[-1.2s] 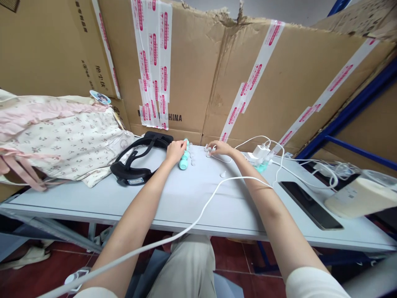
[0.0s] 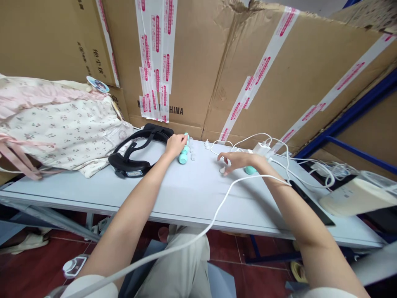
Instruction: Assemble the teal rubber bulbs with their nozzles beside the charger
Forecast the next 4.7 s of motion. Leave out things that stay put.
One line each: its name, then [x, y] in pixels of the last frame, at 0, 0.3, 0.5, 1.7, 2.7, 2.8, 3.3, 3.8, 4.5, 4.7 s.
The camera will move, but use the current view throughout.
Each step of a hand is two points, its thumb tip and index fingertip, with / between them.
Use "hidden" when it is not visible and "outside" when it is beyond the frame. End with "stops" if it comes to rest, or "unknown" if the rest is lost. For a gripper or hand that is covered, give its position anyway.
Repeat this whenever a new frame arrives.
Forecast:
teal rubber bulb with clear nozzle: [186, 136] [186, 136] [186, 136] [186, 136] [207, 148] [210, 153] [210, 152] [214, 151] [210, 147] [209, 147]
small clear plastic cap: [222, 171] [218, 168] [212, 150] [214, 146] hidden hidden hidden hidden hidden hidden
left hand: [188, 135]/[186, 146] [189, 136]/[187, 147] [188, 136]/[187, 146] [189, 137]/[186, 147] [216, 153]/[213, 142] [217, 158]/[215, 153] [218, 152]/[216, 148] [224, 156]/[223, 149] [220, 151]/[215, 148] [221, 151]/[214, 150]
right hand: [225, 174]/[218, 163] [217, 171]/[218, 170] [211, 152]/[212, 152] [215, 144]/[215, 143] [222, 153]/[221, 147] [218, 156]/[216, 149] [220, 149]/[221, 147] [223, 151]/[219, 151] [220, 150]/[220, 148] [220, 149]/[219, 148]

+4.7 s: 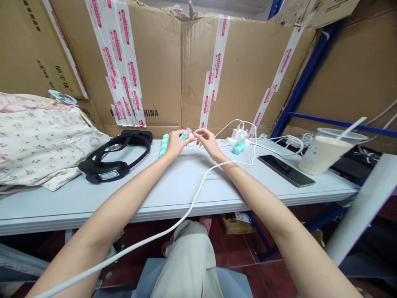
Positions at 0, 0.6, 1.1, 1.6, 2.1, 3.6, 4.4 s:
teal rubber bulb with clear nozzle: [185, 136] [186, 137] [184, 134] [184, 135] [184, 133] [177, 130] [158, 128]
left hand: [196, 136]/[190, 138] [199, 135]/[192, 142] [197, 134]/[192, 137] [196, 131]/[192, 138] [198, 131]/[193, 138] [189, 129]/[184, 132] [169, 126]/[165, 129]
right hand: [194, 133]/[194, 135] [194, 135]/[195, 136] [196, 132]/[193, 131] [194, 131]/[191, 132] [195, 131]/[193, 132] [198, 128]/[197, 129] [193, 160]/[193, 161]

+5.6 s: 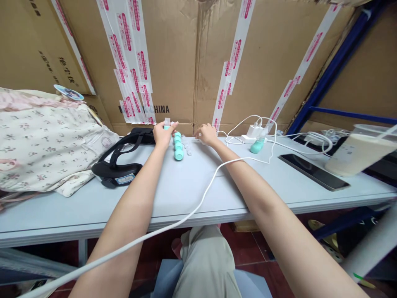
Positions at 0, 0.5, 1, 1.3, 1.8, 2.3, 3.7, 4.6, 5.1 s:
clear plastic nozzle: hidden hidden hidden hidden hidden hidden [191, 142] [185, 139] [203, 137]
left hand: [178, 122]/[174, 126] [176, 122]/[172, 126] [175, 122]/[172, 126] [175, 123]/[172, 126] [176, 123]/[173, 126] [176, 123]/[173, 126] [180, 128]/[177, 132] stops
right hand: [197, 137]/[195, 136] [190, 142]/[190, 142] [188, 143]/[187, 143] [189, 145]/[187, 144] [189, 147]/[187, 144] [188, 145]/[186, 143] [193, 147]/[189, 147] [188, 144]/[188, 142] [202, 130]/[199, 129]

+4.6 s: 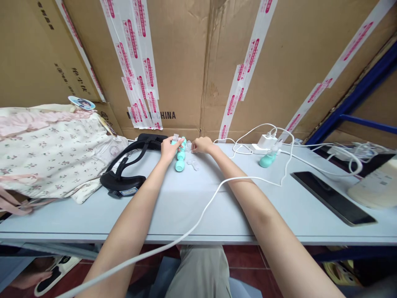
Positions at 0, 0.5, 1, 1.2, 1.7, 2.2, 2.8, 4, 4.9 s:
clear plastic nozzle: [190, 147] [208, 146] [209, 146] [208, 149] stops
right hand: [193, 152]/[193, 150] [208, 139]/[205, 137] [205, 137]/[201, 137] [202, 140]/[202, 139] [203, 143]/[202, 143] [202, 145]/[203, 146] stops

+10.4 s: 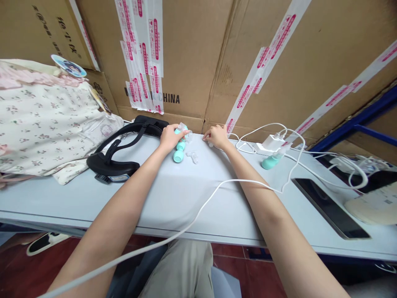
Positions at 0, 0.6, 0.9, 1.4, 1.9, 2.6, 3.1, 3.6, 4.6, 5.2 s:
right hand: [205, 138]/[204, 139] [204, 138]/[204, 138] [204, 137]/[204, 138] [205, 136]/[204, 137] [205, 136]/[204, 137] [188, 141]/[189, 138] [191, 141]/[190, 139] [189, 153]/[189, 150] [194, 152]/[189, 147] [197, 163]/[194, 156]

